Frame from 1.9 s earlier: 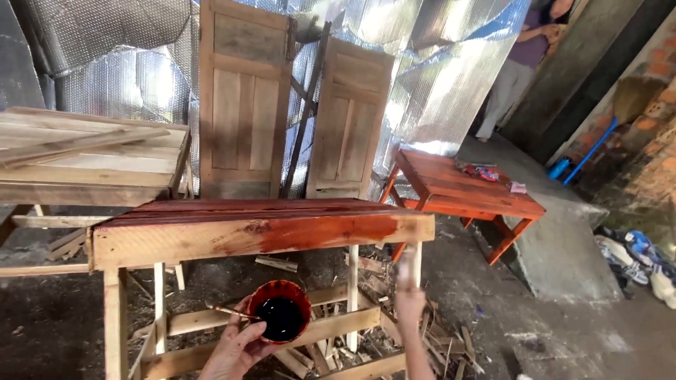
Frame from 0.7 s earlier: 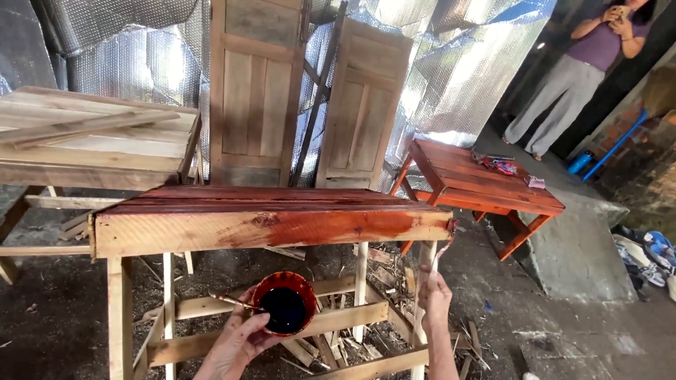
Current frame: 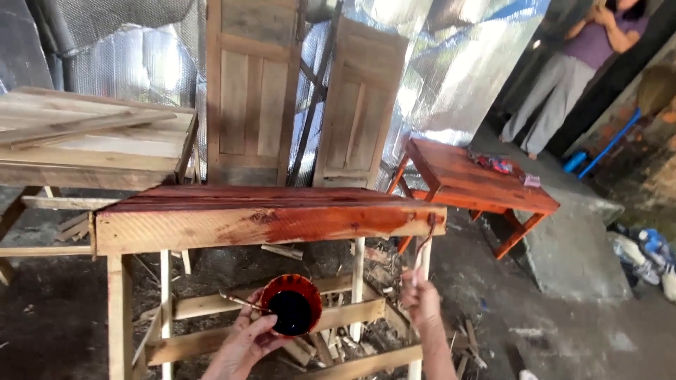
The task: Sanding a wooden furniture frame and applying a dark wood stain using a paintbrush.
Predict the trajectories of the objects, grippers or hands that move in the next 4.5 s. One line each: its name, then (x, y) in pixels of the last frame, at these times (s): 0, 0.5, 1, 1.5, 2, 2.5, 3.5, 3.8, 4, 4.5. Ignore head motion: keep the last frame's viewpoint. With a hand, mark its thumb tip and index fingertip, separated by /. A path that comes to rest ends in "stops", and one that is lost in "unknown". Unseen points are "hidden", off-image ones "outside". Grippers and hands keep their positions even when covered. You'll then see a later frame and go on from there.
paintbrush with pale handle: (424, 246) (432, 251) (413, 258) (421, 258) (415, 263) (409, 264) (437, 263) (418, 258) (435, 239) (450, 255)
right hand: (412, 275)/(406, 276) (423, 273)/(408, 280) (411, 279)/(393, 290) (417, 283)/(414, 285) (414, 284)/(412, 290) (407, 284)/(407, 269) (424, 287)/(417, 297) (414, 272)/(409, 288) (429, 264)/(426, 281) (444, 275)/(443, 283)

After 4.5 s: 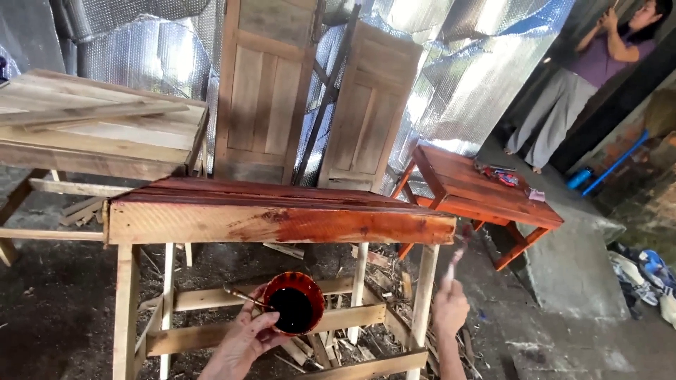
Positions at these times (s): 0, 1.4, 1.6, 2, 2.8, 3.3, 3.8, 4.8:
red cup of stain: (293, 304) (294, 305) (294, 305) (289, 301) (287, 300) (280, 300) (284, 303) (276, 303)
paintbrush with pale handle: (455, 260) (444, 260) (436, 246) (451, 256) (406, 263) (406, 265) (405, 268) (369, 268)
small thin brush: (247, 297) (249, 298) (248, 298) (241, 296) (239, 296) (233, 298) (235, 302) (227, 304)
left hand: (279, 317)/(267, 287) (282, 318)/(270, 289) (280, 319)/(267, 289) (275, 316)/(262, 287) (275, 315)/(262, 286) (269, 317)/(258, 285) (273, 324)/(259, 290) (263, 323)/(249, 291)
right hand: (448, 279)/(446, 287) (435, 278)/(431, 294) (430, 273)/(432, 286) (441, 277)/(434, 294) (398, 285)/(396, 287) (500, 291)/(482, 290) (395, 293)/(392, 299) (370, 289)/(368, 292)

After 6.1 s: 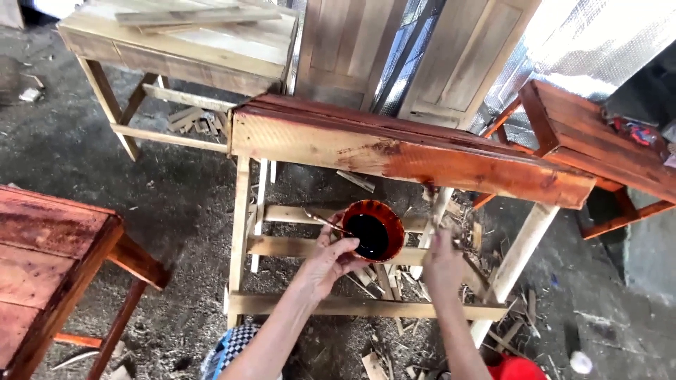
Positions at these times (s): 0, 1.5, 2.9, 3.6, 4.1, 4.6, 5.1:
red cup of stain: (372, 231) (354, 231) stops
paintbrush with pale handle: (434, 214) (405, 258) (406, 265) (418, 239) (413, 239) (411, 249) (412, 255)
left hand: (360, 249)/(340, 216) (352, 247)/(331, 207) (348, 244)/(334, 214) (349, 246)/(325, 212) (347, 245)/(327, 211) (350, 247)/(332, 211) (350, 249)/(335, 213)
right hand: (466, 254)/(469, 248) (423, 274)/(429, 277) (423, 276)/(419, 279) (440, 233)/(450, 246) (437, 245)/(450, 252) (441, 255)/(448, 258) (442, 253)/(447, 259)

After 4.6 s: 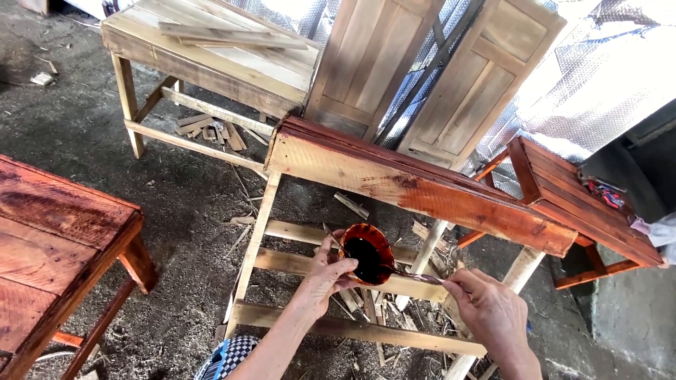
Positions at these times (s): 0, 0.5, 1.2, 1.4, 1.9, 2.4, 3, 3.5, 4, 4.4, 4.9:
red cup of stain: (368, 254) (366, 256) (361, 246) (348, 242) (328, 231) (330, 233) (326, 233) (314, 237) (309, 237) (305, 233) (309, 239)
paintbrush with pale handle: (416, 277) (417, 282) (406, 274) (385, 236) (369, 198) (371, 217) (391, 222) (407, 210) (392, 195) (369, 206) (373, 213)
small thin brush: (334, 237) (337, 240) (320, 233) (310, 233) (289, 227) (290, 227) (284, 229) (270, 233) (264, 238) (258, 236) (262, 242)
left hand: (362, 268)/(346, 232) (361, 270)/(349, 234) (355, 260)/(338, 229) (344, 254)/(316, 230) (325, 245)/(289, 231) (327, 247)/(291, 232) (322, 243)/(290, 225) (309, 248)/(276, 232) (304, 251)/(282, 227) (298, 251)/(277, 226) (304, 256)/(283, 226)
right hand: (445, 285)/(450, 289) (446, 283)/(449, 290) (419, 288)/(406, 294) (399, 260)/(386, 268) (384, 224)/(373, 230) (384, 248)/(375, 252) (391, 247)/(384, 250) (388, 227)/(382, 226) (379, 226)/(371, 227) (372, 228)/(366, 231) (368, 237)/(363, 237)

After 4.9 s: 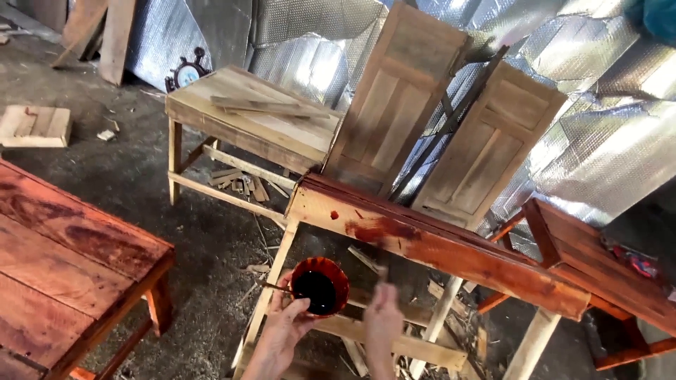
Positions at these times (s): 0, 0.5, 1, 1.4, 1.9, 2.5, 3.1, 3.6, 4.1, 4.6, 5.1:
red cup of stain: (319, 287) (320, 284) (319, 284) (322, 286) (317, 282) (321, 285) (322, 280) (320, 284) (329, 285) (338, 291) (342, 288)
paintbrush with pale handle: (382, 266) (370, 267) (384, 272) (416, 290) (377, 260) (416, 270) (413, 265) (452, 291) (475, 304) (497, 312) (468, 300)
small thin brush: (275, 287) (275, 283) (277, 283) (278, 286) (273, 282) (278, 285) (279, 281) (280, 284) (288, 285) (293, 286) (299, 283)
left hand: (313, 303)/(296, 272) (315, 303)/(297, 272) (316, 302)/(297, 270) (318, 303)/(299, 272) (311, 299)/(292, 268) (317, 301)/(298, 271) (317, 300)/(297, 270) (315, 302)/(296, 271) (322, 303)/(301, 271) (331, 306)/(310, 274) (337, 307)/(315, 275)
right hand: (377, 290)/(372, 289) (378, 294)/(372, 296) (392, 295)/(385, 299) (403, 300)/(396, 305) (380, 286)/(374, 293) (403, 290)/(394, 295) (398, 290)/(391, 294) (433, 310)/(426, 312) (466, 322)/(453, 328) (478, 325)/(468, 330) (461, 320)/(459, 319)

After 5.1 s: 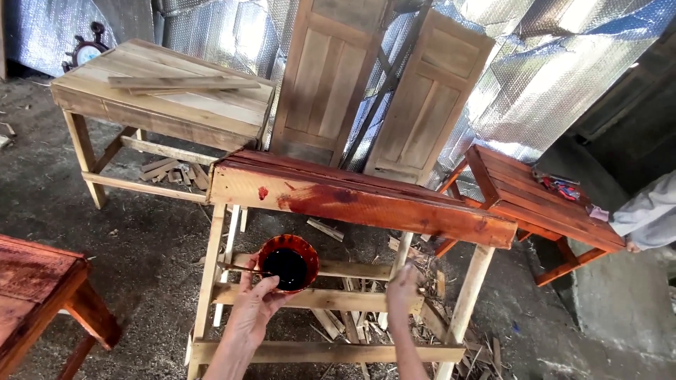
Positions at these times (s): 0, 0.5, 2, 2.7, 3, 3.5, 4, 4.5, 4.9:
red cup of stain: (287, 264) (285, 263) (268, 270) (136, 300) (124, 302) (126, 303) (116, 305) (114, 306) (148, 303)
paintbrush with pale handle: (415, 250) (438, 250) (346, 230) (236, 213) (331, 229) (331, 227) (318, 240) (371, 243) (363, 232)
small thin brush: (240, 268) (237, 270) (215, 278) (49, 339) (37, 341) (39, 341) (21, 347) (17, 349) (60, 336)
left hand: (282, 284)/(258, 256) (281, 282)/(260, 256) (259, 287)/(242, 262) (117, 326)/(91, 297) (104, 329)/(81, 302) (109, 330)/(84, 302) (98, 335)/(68, 304) (96, 334)/(66, 306) (133, 328)/(108, 297)
right hand: (411, 270)/(410, 269) (416, 267)/(406, 270) (337, 256)/(327, 263) (238, 246)/(236, 249) (314, 250)/(304, 258) (316, 247)/(306, 258) (306, 259)/(299, 265) (355, 263)/(347, 270) (354, 251)/(348, 259)

